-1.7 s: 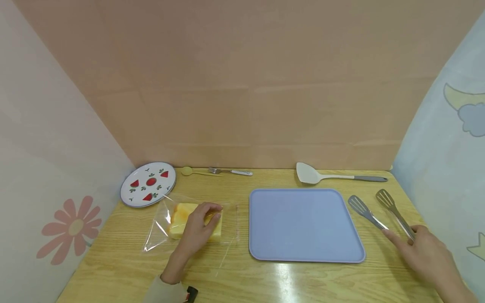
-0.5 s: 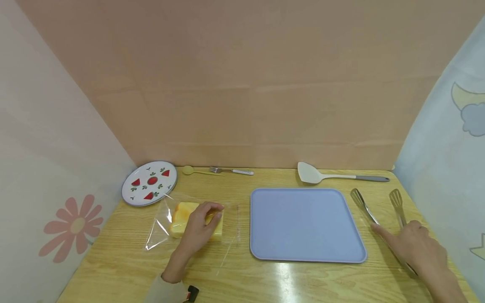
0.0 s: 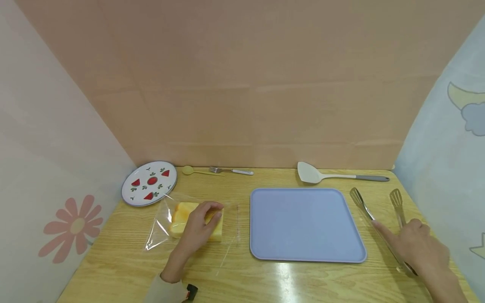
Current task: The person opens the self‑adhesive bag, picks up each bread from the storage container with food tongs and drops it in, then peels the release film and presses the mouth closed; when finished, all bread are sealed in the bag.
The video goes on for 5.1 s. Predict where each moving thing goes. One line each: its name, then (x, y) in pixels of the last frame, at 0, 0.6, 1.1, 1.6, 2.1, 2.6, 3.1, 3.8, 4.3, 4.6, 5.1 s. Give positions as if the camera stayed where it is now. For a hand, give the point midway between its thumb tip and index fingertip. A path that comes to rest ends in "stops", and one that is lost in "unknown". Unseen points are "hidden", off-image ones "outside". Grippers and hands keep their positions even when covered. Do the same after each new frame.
clear plastic bag of bread: (195, 222) (195, 222) (195, 222) (195, 222) (193, 226) (191, 225) (192, 225) (200, 217) (208, 215) (214, 213) (217, 211)
left hand: (225, 212) (220, 203) (221, 196) (222, 199) (223, 212) (221, 213) (215, 203) (203, 187) (200, 184) (199, 184) (196, 185)
right hand: (405, 233) (383, 215) (325, 231) (288, 254) (280, 261) (277, 261) (277, 262) (276, 253) (262, 241) (252, 228) (245, 213)

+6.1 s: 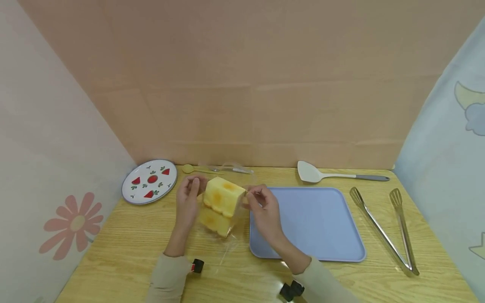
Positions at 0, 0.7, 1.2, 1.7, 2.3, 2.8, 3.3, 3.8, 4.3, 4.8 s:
clear plastic bag of bread: (220, 206) (217, 203) (217, 206) (211, 205) (209, 209) (213, 211) (215, 212) stops
left hand: (201, 179) (185, 181) (189, 183) (177, 182) (175, 183) (180, 185) (183, 187) (181, 182) (184, 181) (236, 189)
right hand: (251, 198) (250, 191) (245, 195) (245, 196) (241, 197) (240, 191) (243, 183) (245, 185) stops

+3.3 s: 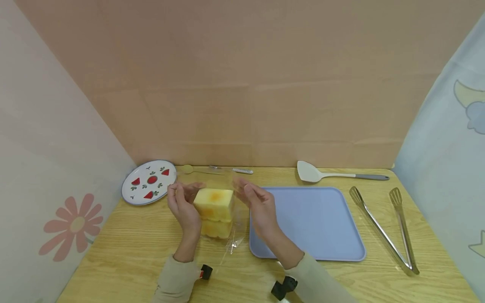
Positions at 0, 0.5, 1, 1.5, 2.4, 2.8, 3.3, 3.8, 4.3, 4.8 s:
left hand: (183, 188) (181, 183) (184, 181) (236, 189) (239, 189) (240, 193) (237, 194) (231, 189) (240, 190) (241, 192)
right hand: (243, 184) (244, 185) (243, 187) (242, 188) (236, 195) (238, 198) (237, 199) (236, 196) stops

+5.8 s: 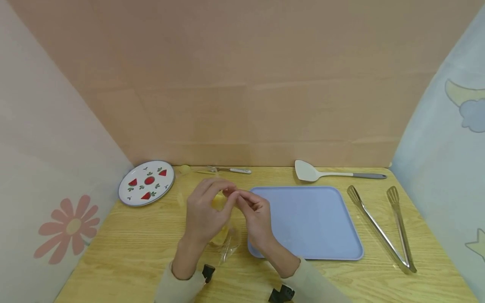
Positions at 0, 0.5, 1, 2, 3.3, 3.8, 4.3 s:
thin release film strip: hidden hidden hidden hidden (149, 181) (125, 185) (143, 194)
left hand: (239, 192) (229, 186) (193, 175) (214, 184) (113, 179) (89, 184) (127, 185)
right hand: (233, 194) (234, 195) (237, 191) (240, 190) (246, 187) stops

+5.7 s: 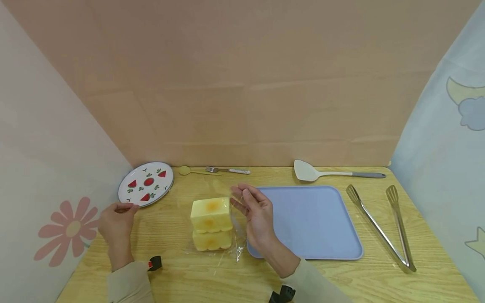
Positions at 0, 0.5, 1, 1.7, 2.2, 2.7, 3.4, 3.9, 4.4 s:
left hand: (132, 209) (132, 214) (140, 206) (136, 189) (159, 186) (176, 193) (179, 195) (179, 193) (181, 191)

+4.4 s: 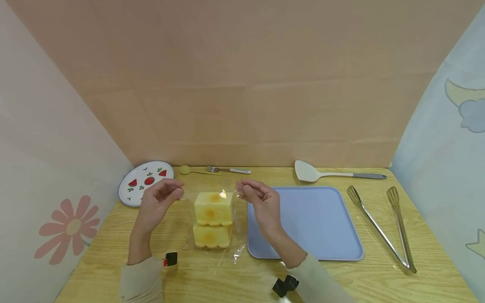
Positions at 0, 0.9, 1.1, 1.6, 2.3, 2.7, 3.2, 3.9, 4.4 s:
left hand: (182, 190) (183, 191) (183, 197) (183, 202) (182, 197) (186, 193) (188, 192) (193, 189) (196, 186)

